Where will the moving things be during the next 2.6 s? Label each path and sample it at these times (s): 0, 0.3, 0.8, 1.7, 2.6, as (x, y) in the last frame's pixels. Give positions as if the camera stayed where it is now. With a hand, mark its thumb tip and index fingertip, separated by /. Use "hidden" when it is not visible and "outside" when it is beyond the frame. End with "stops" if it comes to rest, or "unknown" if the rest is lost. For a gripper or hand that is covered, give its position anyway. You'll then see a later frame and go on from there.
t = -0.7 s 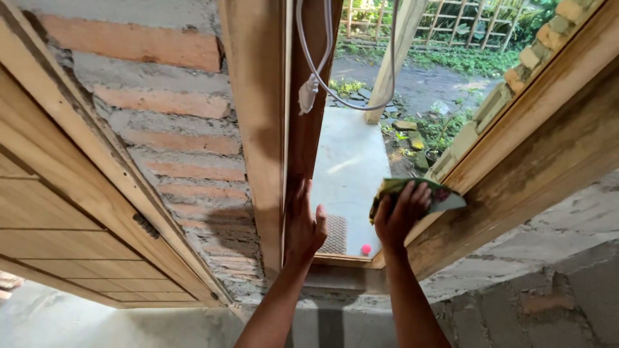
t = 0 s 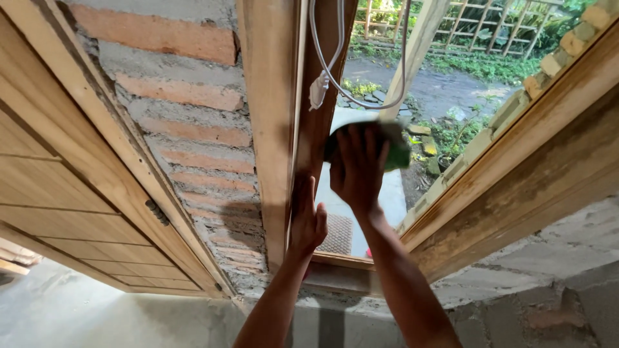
green cleaning cloth: (368, 145) (350, 187) (370, 139) (376, 196) (438, 158)
right hand: (333, 161)/(340, 137) (324, 194)/(329, 174) (327, 148)/(338, 124) (346, 193)/(352, 172) (402, 156)/(432, 134)

